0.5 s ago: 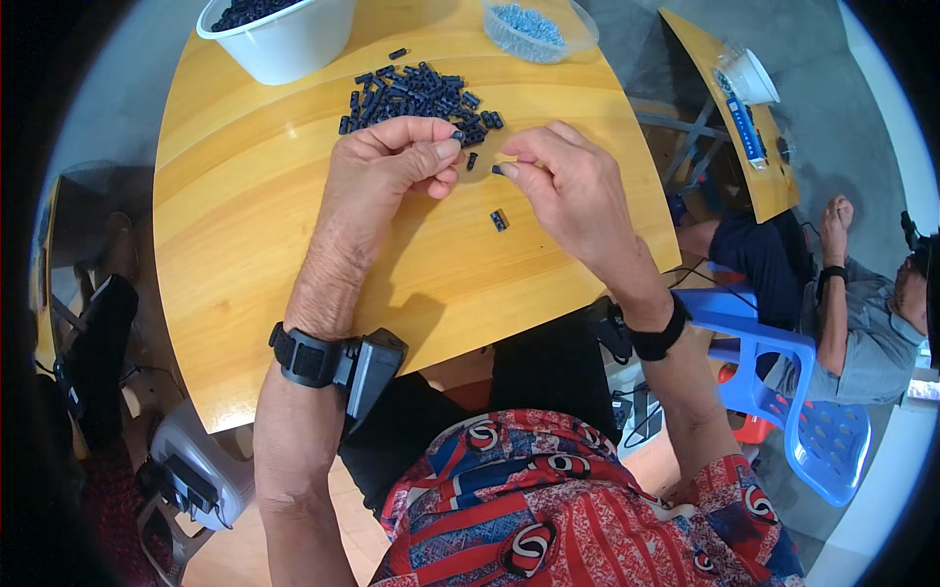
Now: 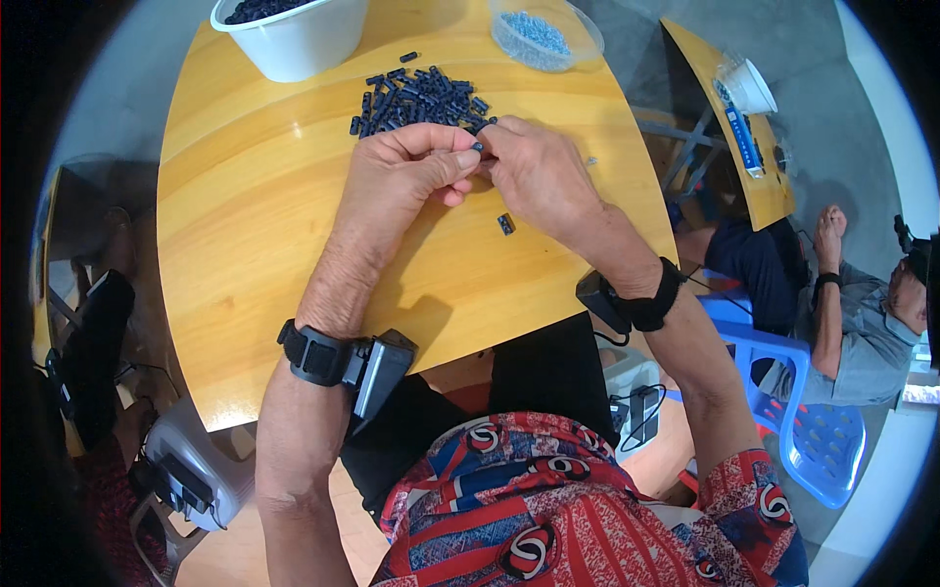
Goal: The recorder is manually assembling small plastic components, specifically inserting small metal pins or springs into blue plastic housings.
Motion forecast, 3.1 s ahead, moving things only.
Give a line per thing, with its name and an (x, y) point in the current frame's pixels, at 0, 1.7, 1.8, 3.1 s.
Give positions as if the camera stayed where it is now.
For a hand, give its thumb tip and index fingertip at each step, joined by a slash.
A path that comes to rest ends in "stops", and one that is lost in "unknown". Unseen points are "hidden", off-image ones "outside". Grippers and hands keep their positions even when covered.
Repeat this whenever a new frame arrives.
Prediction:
small dark blue plastic housing: (477, 147) (490, 186) (487, 183) (483, 171)
left hand: (467, 157)/(471, 148) (485, 187)/(490, 188) (483, 187)/(489, 188) (474, 175)/(478, 170)
right hand: (492, 162)/(486, 158) (510, 184)/(515, 175) (508, 182)/(513, 175) (488, 159)/(491, 168)

